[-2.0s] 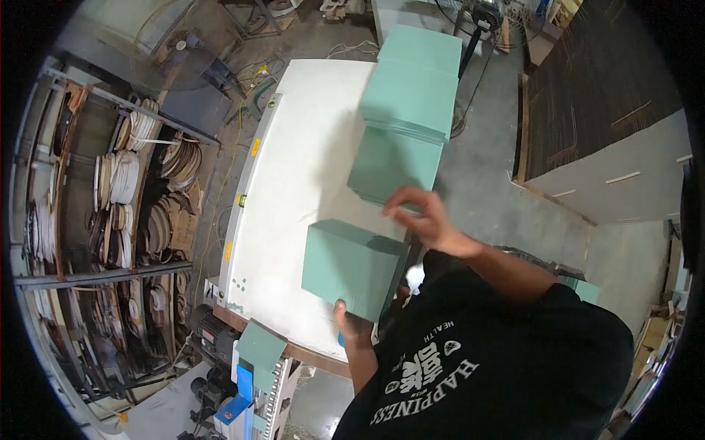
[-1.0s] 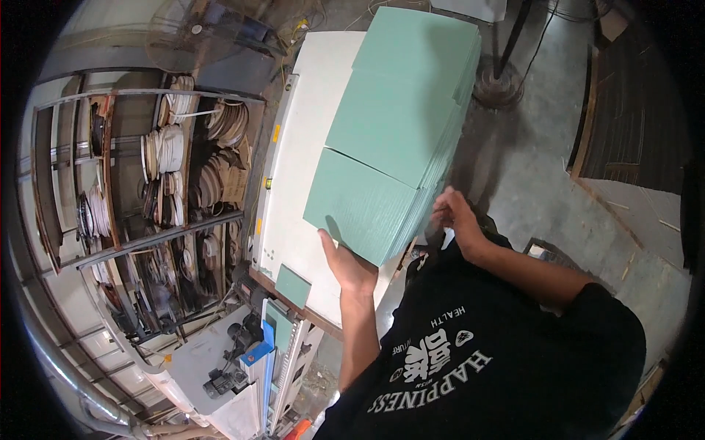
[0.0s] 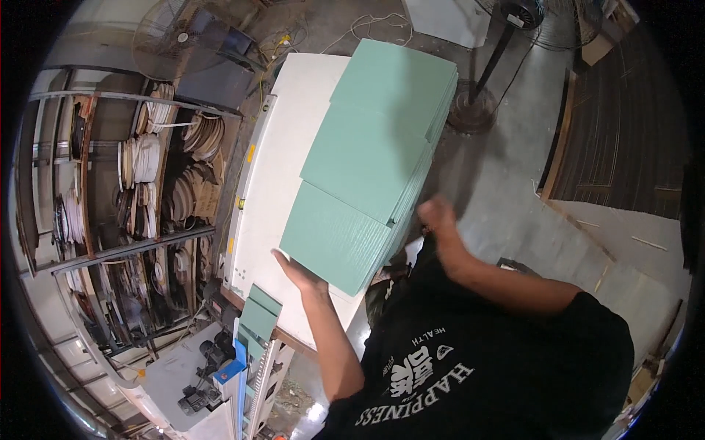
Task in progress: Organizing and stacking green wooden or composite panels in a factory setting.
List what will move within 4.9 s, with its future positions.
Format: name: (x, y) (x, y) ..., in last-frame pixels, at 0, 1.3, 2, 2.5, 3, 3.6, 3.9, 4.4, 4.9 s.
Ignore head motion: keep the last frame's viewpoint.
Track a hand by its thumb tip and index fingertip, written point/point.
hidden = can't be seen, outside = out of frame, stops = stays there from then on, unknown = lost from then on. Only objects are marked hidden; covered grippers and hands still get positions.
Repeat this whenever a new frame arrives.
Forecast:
left hand: (273, 252)/(296, 234) (313, 280)/(335, 256) (302, 308)/(313, 290) (299, 343)/(308, 333) (265, 334)/(258, 331) (258, 300)/(243, 303) (269, 297)/(252, 286) (273, 303)/(261, 285) (283, 319)/(268, 311)
right hand: (421, 207)/(436, 197) (377, 51)/(395, 36) (239, 437)/(233, 438) (258, 434)/(251, 436) (341, 357)/(319, 342) (363, 350)/(353, 327) (359, 347)/(351, 324) (364, 341)/(356, 318) (323, 308)/(310, 273)

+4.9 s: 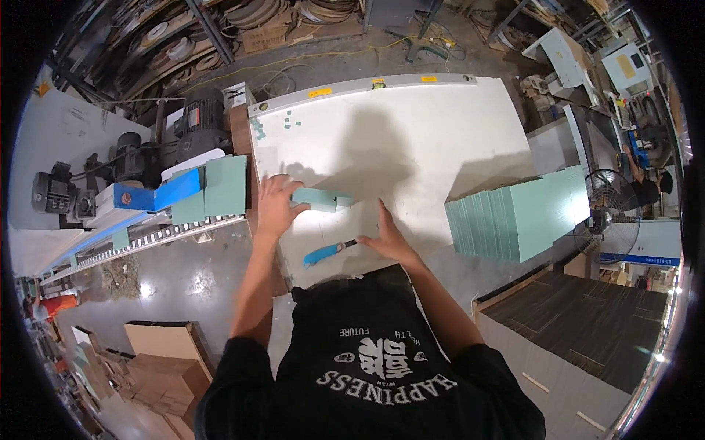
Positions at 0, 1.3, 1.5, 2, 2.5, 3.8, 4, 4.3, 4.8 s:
thin stack of small green panels: (317, 199) (317, 218) (318, 219) (314, 216) (318, 214) (320, 207) (326, 209) (329, 210) (339, 215)
small green panel: (226, 185) (256, 184) (274, 192) (302, 209) hidden hidden hidden hidden hidden
small green panel: (188, 207) (188, 207) (188, 207) (188, 207) (220, 185) hidden hidden hidden hidden
left hand: (305, 209)/(302, 185) (260, 172)/(252, 150) (273, 179)/(265, 160) (297, 180)/(297, 180) (234, 171)/(229, 155) (325, 222)/(315, 190) (320, 226)/(311, 196) (323, 226)/(313, 199) (323, 228)/(314, 205)
right hand: (358, 239)/(380, 200) (326, 223)/(324, 209) (325, 225)/(322, 208) (323, 224)/(315, 192) (325, 216)/(319, 201) (330, 221)/(330, 186) (347, 224)/(354, 185) (338, 224)/(346, 193) (334, 222)/(329, 202)

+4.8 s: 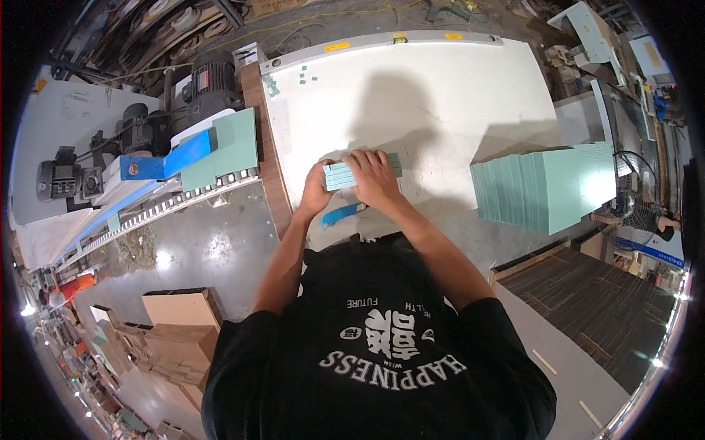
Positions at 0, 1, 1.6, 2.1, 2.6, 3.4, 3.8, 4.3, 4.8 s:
blue utility knife: (345, 212) (301, 225) (319, 185) (323, 178) (322, 171) (324, 173) (324, 175) (325, 171) (322, 162)
left hand: (343, 186)/(332, 162) (304, 233)/(292, 227) (320, 196)/(311, 176) (322, 189)/(317, 170) (318, 185)/(314, 166) (319, 188)/(316, 170) (319, 190)/(316, 172) (320, 187)/(316, 170) (313, 176)/(306, 160)

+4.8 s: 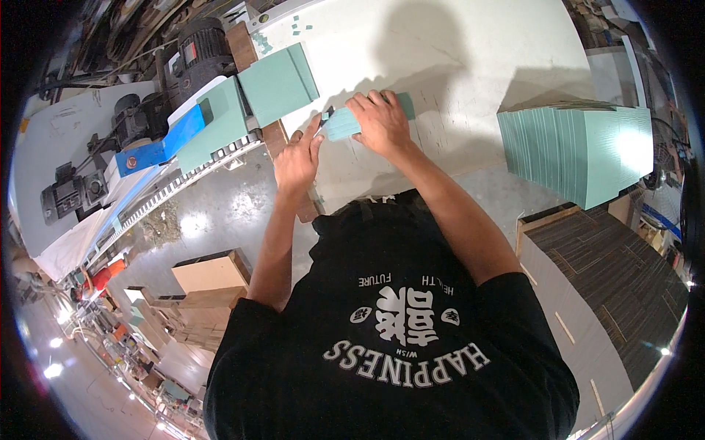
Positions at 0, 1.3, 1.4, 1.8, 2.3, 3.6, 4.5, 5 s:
thin stack of small green panels: (368, 117) (368, 118) (369, 118) (371, 120) (370, 119) (371, 114) (396, 114) (461, 147)
blue utility knife: (323, 120) (325, 128) (313, 123) (293, 120) (311, 152) hidden (325, 172) (325, 172)
left hand: (317, 134)/(309, 116) (323, 140)/(317, 122) (314, 136)/(307, 120) (301, 124)/(294, 107) (317, 153)/(336, 132) (357, 130)/(317, 103) (369, 128)/(360, 101) (412, 125)/(399, 115)
right hand: (357, 133)/(352, 105) (357, 132)/(352, 103) (357, 134)/(352, 105) (356, 134)/(352, 106) (356, 133)/(351, 107) (389, 132)/(408, 89) (438, 179)/(443, 167) (441, 188)/(433, 176)

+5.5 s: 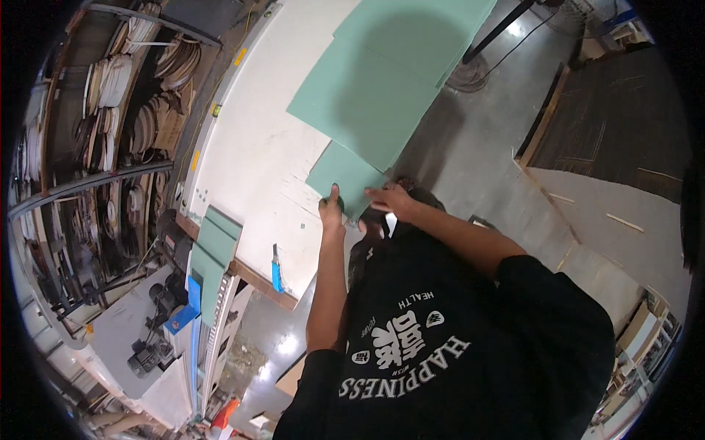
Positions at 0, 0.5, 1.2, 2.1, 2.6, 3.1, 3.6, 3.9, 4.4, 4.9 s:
thin stack of small green panels: (346, 179) (346, 182) (347, 174) (328, 222) stops
stack of small green panels: (219, 235) (219, 235) (219, 235) (219, 235) (220, 242) (217, 244) (217, 244) (219, 242) (215, 241) (206, 254)
small green panel: hidden hidden hidden (178, 361) (178, 361) (178, 361) (187, 318) (182, 316) (160, 315) (165, 300)
left hand: (334, 186)/(335, 189) (339, 188)/(338, 193) (356, 179)/(352, 179) (246, 272)/(252, 266) (237, 257)/(242, 255) (246, 254)/(254, 252) (218, 295)/(220, 305) (216, 299)/(224, 295) (218, 276)/(226, 275) (227, 255)/(227, 259)
right hand: (366, 192)/(369, 192) (368, 185)/(377, 172) (381, 173)/(385, 166) (331, 201)/(329, 185) (234, 215)/(247, 196) (233, 228)/(244, 194) (236, 228)/(245, 198) (237, 224)/(246, 202) (234, 222)/(241, 204) (219, 214)/(239, 201)

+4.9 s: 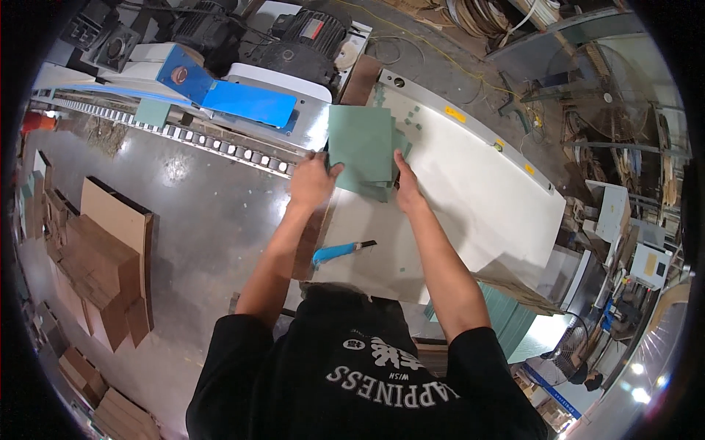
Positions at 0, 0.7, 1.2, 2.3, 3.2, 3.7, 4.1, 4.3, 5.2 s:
stack of small green panels: (363, 152) (374, 152) (399, 219) (414, 253) (405, 263) (428, 294) (470, 317) (467, 313) (454, 302)
small green panel: (360, 143) (402, 160) hidden hidden hidden hidden hidden hidden hidden
left hand: (338, 163)/(323, 153) (351, 172)/(330, 150) (372, 237)/(366, 199) (370, 249)/(375, 206) (362, 203)/(369, 223) (388, 278)/(392, 264) (434, 301)/(437, 279) (435, 297)/(433, 283) (463, 266)/(446, 241)
right hand: (397, 149)/(393, 156) (388, 156)/(379, 156) (400, 244)/(413, 210) (397, 255)/(422, 223) (396, 265)/(418, 235) (413, 310)/(432, 301) (427, 323)/(415, 308) (437, 318)/(424, 303) (444, 295)/(419, 286)

